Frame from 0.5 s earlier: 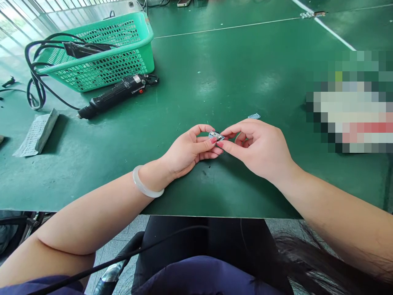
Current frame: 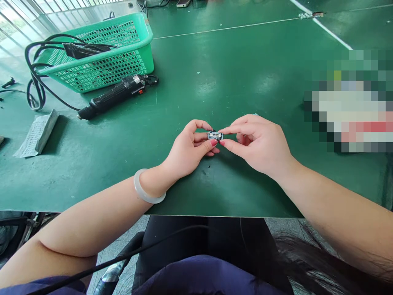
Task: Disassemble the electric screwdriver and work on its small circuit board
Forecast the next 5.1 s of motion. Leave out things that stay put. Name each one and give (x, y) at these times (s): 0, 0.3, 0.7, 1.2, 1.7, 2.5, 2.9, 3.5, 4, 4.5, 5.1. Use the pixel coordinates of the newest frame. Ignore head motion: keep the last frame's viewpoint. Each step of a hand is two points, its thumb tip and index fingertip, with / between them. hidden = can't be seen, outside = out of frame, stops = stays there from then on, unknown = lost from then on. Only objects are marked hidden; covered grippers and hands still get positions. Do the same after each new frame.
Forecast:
small grey circuit board module: (215, 136) (215, 137) (214, 137) (214, 135) (213, 134) (213, 134) (210, 135) (165, 141) (108, 162) (113, 165) (110, 166)
left hand: (219, 140)/(209, 133) (215, 141)/(207, 133) (212, 141)/(207, 134) (212, 140)/(207, 134) (216, 138)/(215, 128) (215, 134)/(216, 132) (216, 137)/(218, 135) (176, 147)/(176, 144) (110, 164)/(111, 157) (113, 165)/(112, 159) (106, 165)/(115, 159)
right hand: (223, 140)/(218, 135) (222, 140)/(218, 136) (221, 141)/(218, 136) (221, 139)/(218, 135) (220, 139)/(217, 136) (220, 139)/(217, 135) (219, 141)/(215, 137) (231, 172)/(231, 170) (275, 153)/(272, 155) (285, 159)/(281, 158) (283, 160)/(280, 158)

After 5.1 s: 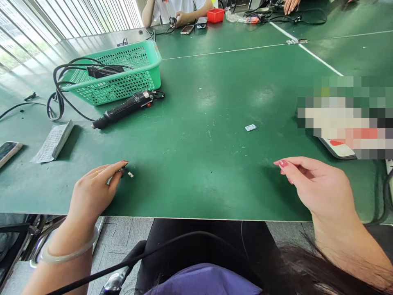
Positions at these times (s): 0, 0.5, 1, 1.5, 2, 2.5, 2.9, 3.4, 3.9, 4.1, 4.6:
small grey circuit board module: (122, 170) (118, 169) (118, 170) (120, 171) (109, 173) (132, 175) (130, 176) (125, 178) (139, 178) (151, 176) (233, 167)
left hand: (119, 169)/(126, 164) (119, 169)/(121, 164) (119, 170)/(119, 165) (115, 174)/(123, 166) (112, 172)/(115, 169) (136, 177)/(138, 175) (133, 177)/(136, 174) (129, 179)/(131, 178) (142, 180)/(143, 183) (153, 177)/(154, 180) (229, 167)/(229, 170)

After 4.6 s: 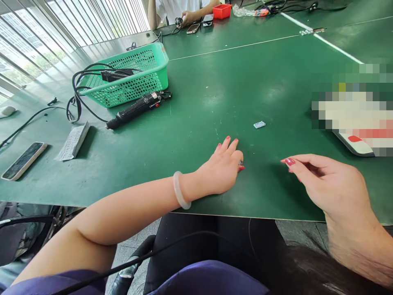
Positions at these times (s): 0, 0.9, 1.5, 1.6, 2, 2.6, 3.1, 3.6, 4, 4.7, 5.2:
small grey circuit board module: (241, 164) (204, 133) (215, 141) stops
left hand: (237, 165)/(237, 167) (206, 132)/(212, 126) (211, 147)/(222, 133) (213, 149)/(223, 133) (215, 148)/(223, 134) (217, 147)/(221, 132) (216, 147)/(221, 133) (215, 146)/(221, 132) (215, 143)/(220, 134) (214, 144)/(219, 132) (215, 144)/(220, 136)
right hand: (288, 162)/(284, 162) (232, 150)/(230, 147) (226, 139)/(222, 144) (226, 139)/(221, 144) (223, 139)/(219, 143) (223, 138)/(220, 142) (223, 138)/(220, 142) (222, 139)/(219, 143) (222, 140)/(219, 145) (221, 139)/(218, 142) (222, 140)/(220, 144)

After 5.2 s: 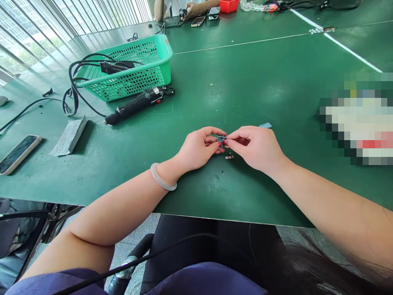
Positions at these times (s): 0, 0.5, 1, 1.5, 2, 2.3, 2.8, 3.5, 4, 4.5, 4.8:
small grey circuit board module: (221, 140) (214, 135) (215, 136) (217, 138) (220, 140) (223, 143) (222, 145) (223, 144) (223, 144) (222, 144) (220, 140)
left hand: (220, 144)/(225, 137) (215, 137)/(217, 132) (216, 142)/(218, 132) (218, 144)/(220, 134) (220, 146)/(223, 136) (225, 151)/(225, 140) (225, 153)/(223, 142) (225, 151)/(223, 140) (224, 151)/(224, 141) (224, 151)/(224, 140) (224, 146)/(221, 136)
right hand: (228, 141)/(225, 145) (231, 154)/(231, 153) (227, 155)/(227, 161) (232, 147)/(231, 153) (231, 142)/(234, 149) (230, 138)/(230, 144) (225, 139)/(223, 144) (224, 138)/(224, 143) (224, 138)/(224, 143) (226, 135)/(223, 141) (231, 138)/(229, 141)

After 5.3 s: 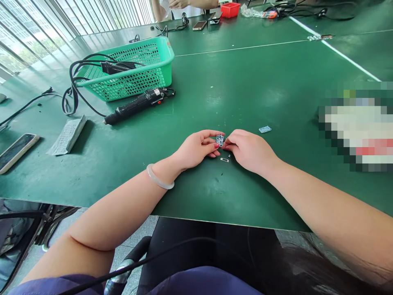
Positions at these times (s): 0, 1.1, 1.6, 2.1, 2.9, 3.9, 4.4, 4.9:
left hand: (218, 145)/(224, 135) (217, 138)/(223, 136) (217, 138)/(220, 134) (220, 142)/(215, 133) (215, 139)/(219, 135) (225, 141)/(216, 140) (226, 143)/(217, 139) (224, 150)/(218, 141)
right hand: (229, 144)/(225, 150) (230, 143)/(230, 145) (231, 152)/(230, 158) (226, 146)/(223, 147) (226, 142)/(221, 142) (227, 138)/(226, 142) (224, 141)/(225, 139) (225, 149)/(226, 147)

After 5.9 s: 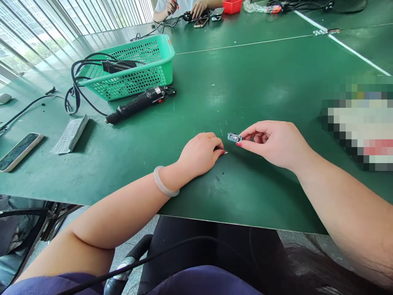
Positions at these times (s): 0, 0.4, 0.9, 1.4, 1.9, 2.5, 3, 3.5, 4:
small grey circuit board module: (234, 138) (234, 138) (234, 138) (234, 138) (233, 140) (227, 145) stops
small metal contact clip: (224, 152) (220, 153) (222, 153) (224, 152) (223, 151) (224, 144) (224, 143) (224, 143) hidden
left hand: (222, 150)/(221, 153) (218, 148)/(219, 151) (221, 148)/(218, 151) (221, 149)/(219, 150) (219, 147)/(218, 148) (219, 140)/(218, 141) (221, 143)/(219, 143) (221, 143)/(219, 142) (221, 149)/(220, 142)
right hand: (236, 144)/(240, 141) (236, 144)/(240, 142) (237, 144)/(240, 142) (237, 143)/(240, 142) (236, 145)/(239, 144) (229, 150)/(233, 149) (229, 150)/(233, 150) (229, 150)/(233, 150) (230, 149)/(231, 147)

